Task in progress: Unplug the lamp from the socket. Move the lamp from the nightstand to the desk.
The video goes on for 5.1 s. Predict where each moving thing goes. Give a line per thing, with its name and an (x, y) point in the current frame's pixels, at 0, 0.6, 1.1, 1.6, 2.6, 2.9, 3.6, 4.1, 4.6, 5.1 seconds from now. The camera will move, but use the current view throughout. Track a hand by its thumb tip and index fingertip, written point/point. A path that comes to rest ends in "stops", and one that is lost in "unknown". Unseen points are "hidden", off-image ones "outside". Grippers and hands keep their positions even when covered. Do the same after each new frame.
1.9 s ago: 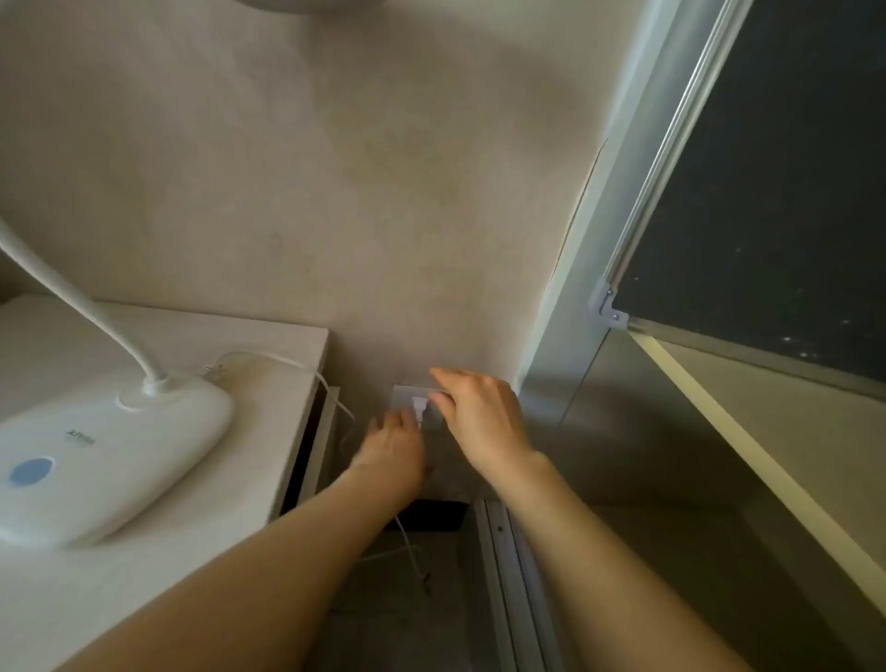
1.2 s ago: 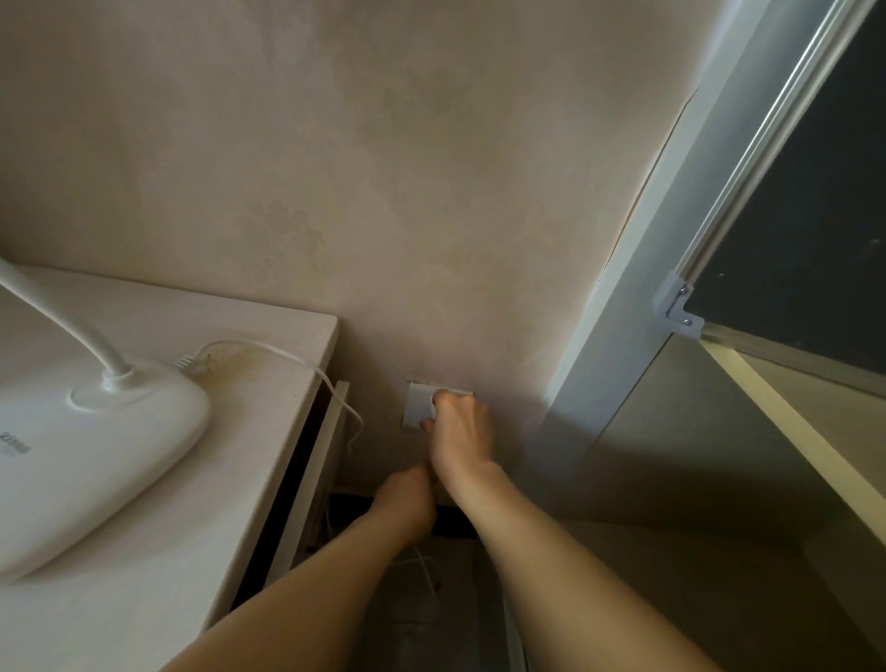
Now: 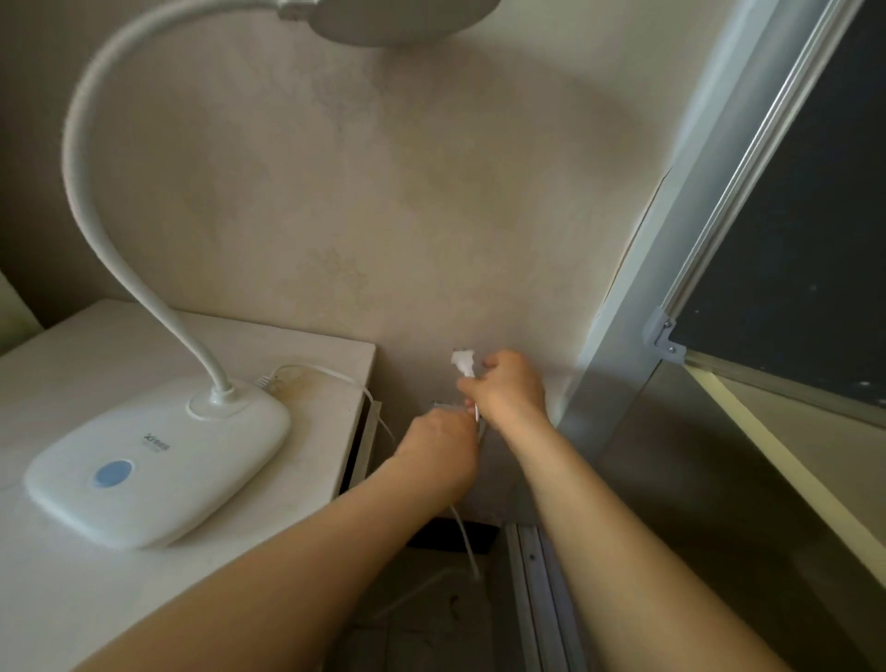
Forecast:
white gooseneck desk lamp: (163, 457) (163, 457) (154, 463) (229, 409) outside hidden hidden hidden hidden hidden
white lamp plug with cord: (465, 363) (238, 248) (146, 279) (247, 273) outside hidden hidden hidden hidden hidden
left hand: (459, 433)/(459, 424) (125, 287)/(144, 194) (94, 212)/(101, 166) (219, 183)/(234, 157) outside unknown
right hand: (454, 380)/(474, 371) (228, 283)/(249, 286) (147, 301)/(151, 290) (252, 293)/(247, 287) outside unknown

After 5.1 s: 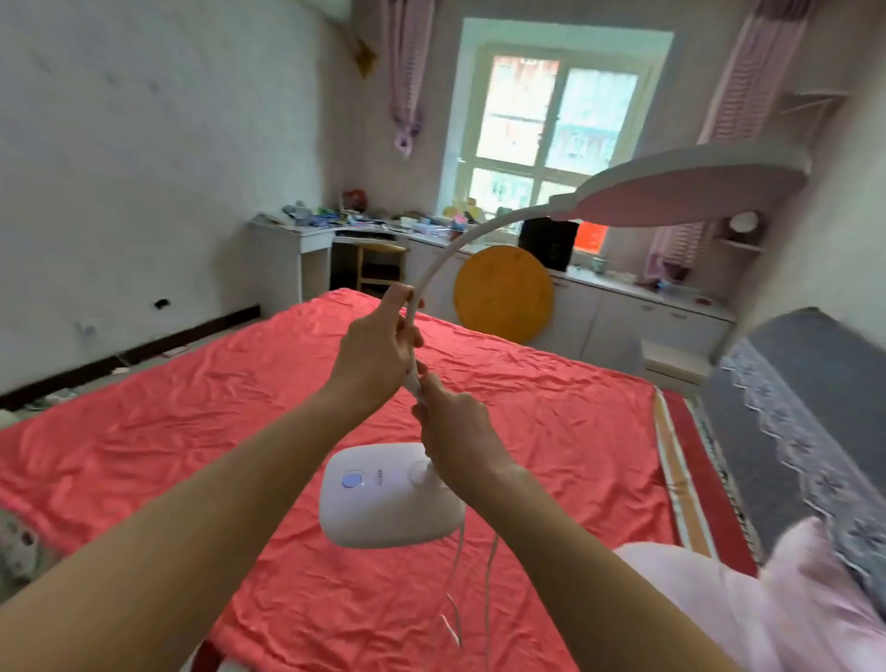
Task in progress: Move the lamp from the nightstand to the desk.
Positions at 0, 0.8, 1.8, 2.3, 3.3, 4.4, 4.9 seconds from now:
white gooseneck desk lamp: (389, 493) (91, 395) outside outside outside outside outside
white lamp plug with cord: (413, 384) (85, 304) outside outside outside outside outside
left hand: (409, 329)/(421, 306) (46, 245)/(53, 225) outside outside outside outside outside
right hand: (423, 399)/(415, 368) (105, 317)/(81, 288) outside outside outside outside outside

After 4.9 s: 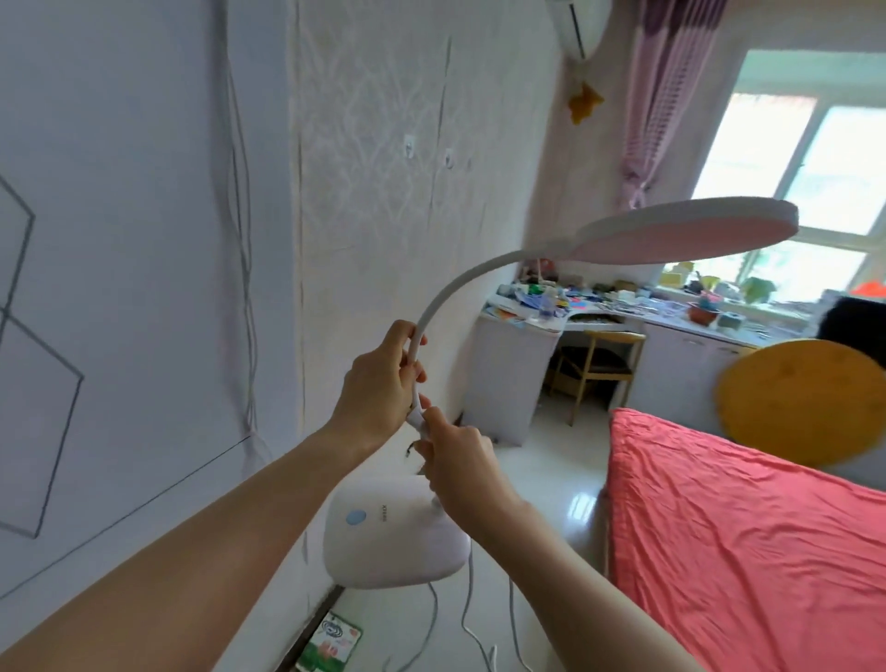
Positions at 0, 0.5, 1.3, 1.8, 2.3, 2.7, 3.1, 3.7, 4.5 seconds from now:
white gooseneck desk lamp: (393, 529) (432, 455) (549, 379) (538, 328) (541, 314) (560, 301) (563, 292) (556, 274) (573, 270)
white lamp plug with cord: (417, 418) (465, 377) (570, 330) (558, 292) (558, 284) (573, 276) (577, 270) (571, 256) (585, 253)
left hand: (424, 358)/(420, 337) (472, 327)/(473, 311) (578, 295)/(579, 283) (566, 265)/(567, 255) (565, 262)/(565, 254) (578, 254)/(579, 248) (581, 251)/(583, 246) (576, 241)/(577, 236) (588, 240)/(590, 236)
right hand: (417, 447)/(417, 405) (466, 403)/(467, 366) (574, 343)/(571, 323) (560, 303)/(561, 286) (557, 293)/(560, 278) (574, 286)/(575, 269) (578, 278)/(579, 268) (571, 261)/(573, 254) (586, 259)/(587, 253)

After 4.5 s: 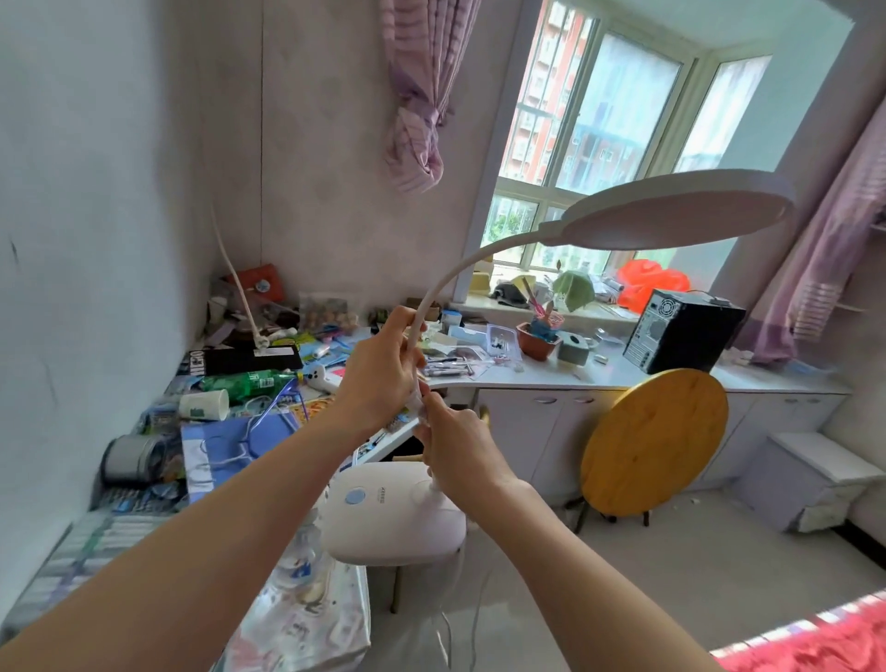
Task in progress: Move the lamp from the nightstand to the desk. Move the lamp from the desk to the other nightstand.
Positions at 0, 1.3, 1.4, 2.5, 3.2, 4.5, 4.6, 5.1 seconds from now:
white gooseneck desk lamp: (392, 513) (467, 352) (472, 348) (526, 308) (621, 338) (663, 327) (665, 328) (700, 342)
white lamp plug with cord: (417, 400) (474, 305) (477, 302) (546, 280) (650, 316) (697, 308) (698, 309) (733, 326)
left hand: (419, 346)/(422, 327) (475, 271)/(478, 263) (480, 270)/(482, 262) (551, 258)/(558, 250) (660, 291)/(665, 284) (711, 292)/(718, 285) (711, 293)/(718, 286) (743, 309)/(750, 300)
right hand: (427, 431)/(420, 395) (485, 316)/(476, 296) (487, 315)/(478, 294) (547, 286)/(549, 280) (648, 321)/(652, 316) (695, 311)/(702, 310) (696, 312)/(702, 311) (730, 332)/(735, 326)

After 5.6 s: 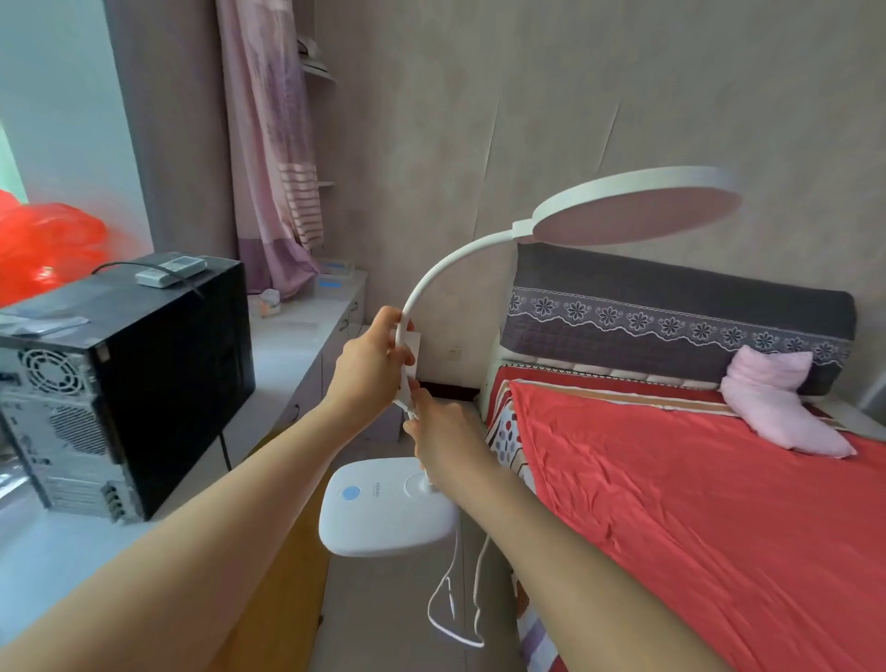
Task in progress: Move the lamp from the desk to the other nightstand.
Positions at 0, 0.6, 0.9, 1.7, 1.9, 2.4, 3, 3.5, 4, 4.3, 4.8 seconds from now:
white gooseneck desk lamp: (386, 506) (452, 374) (460, 332) (511, 294) (505, 288) (469, 264) (448, 251) (454, 244) (440, 242) (431, 240) (429, 263)
white lamp plug with cord: (404, 402) (453, 331) (458, 303) (491, 279) (486, 276) (464, 257) (447, 247) (447, 241) (437, 241) (430, 240) (425, 264)
left hand: (398, 350)/(413, 327) (448, 292)/(461, 279) (454, 269)/(466, 258) (487, 255)/(496, 245) (482, 253)/(490, 244) (461, 236)/(468, 228) (443, 229)/(450, 222) (441, 225)/(446, 220) (433, 226)/(437, 221) (427, 224)/(430, 221) (421, 248)/(424, 244)
right hand: (417, 419)/(407, 385) (461, 341)/(454, 318) (465, 309)/(460, 284) (498, 285)/(490, 269) (493, 280)/(486, 267) (469, 260)/(464, 251) (451, 249)/(448, 244) (450, 243)/(447, 239) (440, 243)/(438, 242) (433, 242)/(432, 242) (429, 266)/(428, 265)

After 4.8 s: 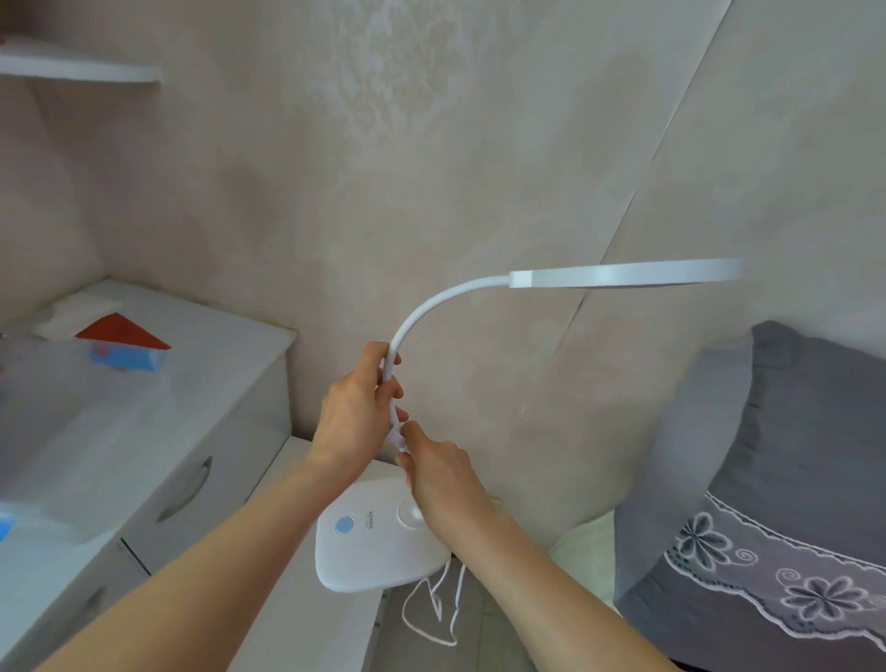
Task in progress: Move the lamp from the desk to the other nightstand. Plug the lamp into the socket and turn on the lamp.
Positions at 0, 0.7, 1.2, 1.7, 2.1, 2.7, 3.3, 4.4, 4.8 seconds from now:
white gooseneck desk lamp: (379, 536) (359, 581) (346, 575) (348, 576) (385, 569) stops
white lamp plug with cord: (396, 436) (367, 502) (356, 497) (378, 495) (429, 510) (425, 514) (471, 514) (483, 512) (483, 511)
left hand: (384, 377)/(398, 364) (358, 473)/(368, 471) (350, 469)/(358, 470) (345, 465)/(351, 453) (364, 519)/(357, 485) (380, 551)/(365, 506) (400, 534)/(373, 504) (399, 543)/(372, 512) (398, 543)/(372, 514)
right hand: (411, 449)/(407, 442) (371, 511)/(368, 502) (360, 504)/(355, 489) (378, 505)/(379, 504) (423, 516)/(429, 519) (430, 519)/(427, 525) (472, 523)/(468, 525) (477, 521)/(477, 522) (479, 522)/(480, 524)

